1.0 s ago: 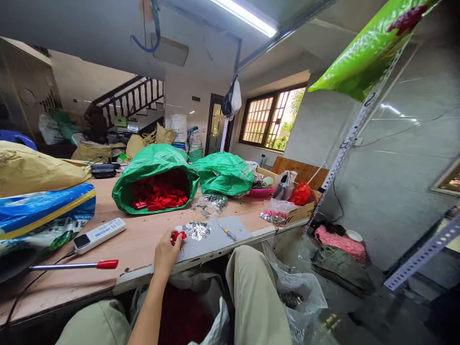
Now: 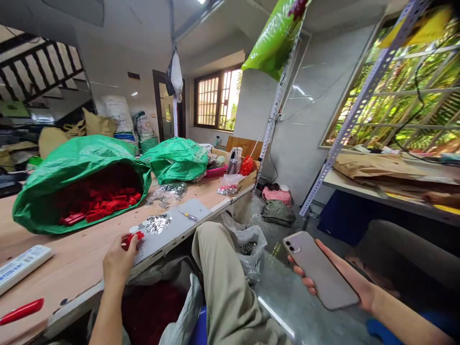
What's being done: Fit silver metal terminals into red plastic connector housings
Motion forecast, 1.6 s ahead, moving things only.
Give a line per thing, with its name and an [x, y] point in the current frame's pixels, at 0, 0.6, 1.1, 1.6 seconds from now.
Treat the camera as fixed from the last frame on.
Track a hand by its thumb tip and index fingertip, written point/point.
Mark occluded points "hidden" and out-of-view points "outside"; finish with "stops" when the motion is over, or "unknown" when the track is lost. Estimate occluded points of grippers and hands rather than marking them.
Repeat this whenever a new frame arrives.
smartphone: [321, 270] [299, 261] [299, 247] [311, 252]
right hand: [302, 256]/[289, 259] [284, 250]/[291, 243] [287, 254]/[298, 231] [297, 259]/[315, 231]

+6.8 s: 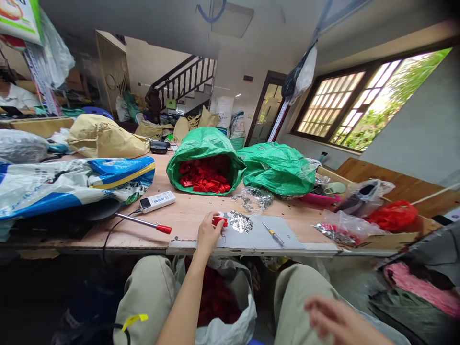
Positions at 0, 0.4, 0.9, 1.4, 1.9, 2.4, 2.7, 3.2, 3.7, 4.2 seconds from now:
red plastic connector housing: [219, 221] [222, 229] [229, 211] [226, 211] [225, 207] [228, 208] [229, 210] stops
small yellow-handled screwdriver: [275, 236] [269, 230] [250, 201] [250, 204] [254, 198] [242, 201] [242, 202] stops
left hand: [221, 221]/[221, 216] [227, 229]/[223, 227] [229, 201]/[230, 207] [225, 200]/[227, 206] [225, 198]/[224, 204] [227, 198]/[226, 207] [229, 199]/[226, 208] [231, 201]/[228, 210] [230, 200]/[227, 209] [231, 201]/[229, 204]
right hand: [302, 285]/[299, 288] [269, 230]/[271, 233] [251, 203]/[249, 205] [247, 206]/[247, 208] [243, 198]/[243, 198] [231, 203]/[230, 202] [232, 204]/[229, 198] [234, 206]/[230, 199] [235, 204]/[231, 208] [234, 206]/[233, 214]

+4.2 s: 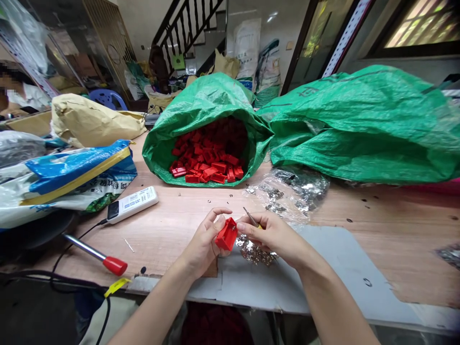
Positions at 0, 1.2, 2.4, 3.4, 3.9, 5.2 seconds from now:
red plastic connector housing: [226, 235] [228, 232] [225, 234] [223, 219] [217, 233] [218, 234]
small yellow-handled screwdriver: [254, 221] [255, 222] [254, 221] [261, 213] [249, 231] [246, 224]
left hand: [226, 215]/[230, 214] [229, 215]/[232, 220] [226, 216]/[233, 224] [228, 229]/[225, 215] [225, 239]/[222, 227] [227, 241]/[220, 230]
right hand: [234, 223]/[236, 234] [238, 225]/[240, 231] [236, 221]/[241, 240] [240, 217]/[240, 220] [243, 229]/[241, 236] [236, 228]/[237, 236]

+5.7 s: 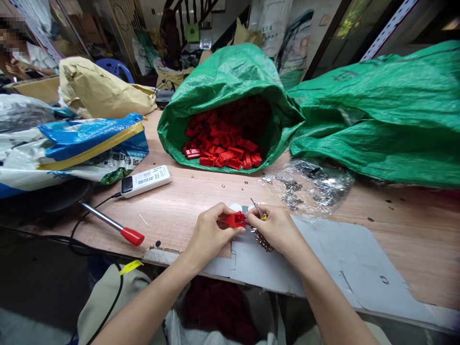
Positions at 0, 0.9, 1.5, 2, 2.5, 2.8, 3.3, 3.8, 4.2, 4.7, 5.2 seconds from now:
small yellow-handled screwdriver: [260, 212] [254, 217] [265, 212] [258, 213] [277, 220] [267, 232] [265, 235] [265, 234] [265, 234] [260, 234] hidden
left hand: [248, 228]/[238, 220] [242, 227]/[239, 221] [245, 229]/[238, 221] [245, 229]/[240, 221] [242, 228]/[243, 211] stops
right hand: [249, 216]/[251, 223] [243, 218]/[248, 225] [251, 216]/[252, 222] [247, 217]/[249, 226] [262, 218]/[254, 219] [259, 231]/[250, 230] [257, 231]/[248, 231] [257, 232]/[244, 229] [256, 232]/[243, 230] [255, 230]/[246, 232] [254, 229]/[247, 232]

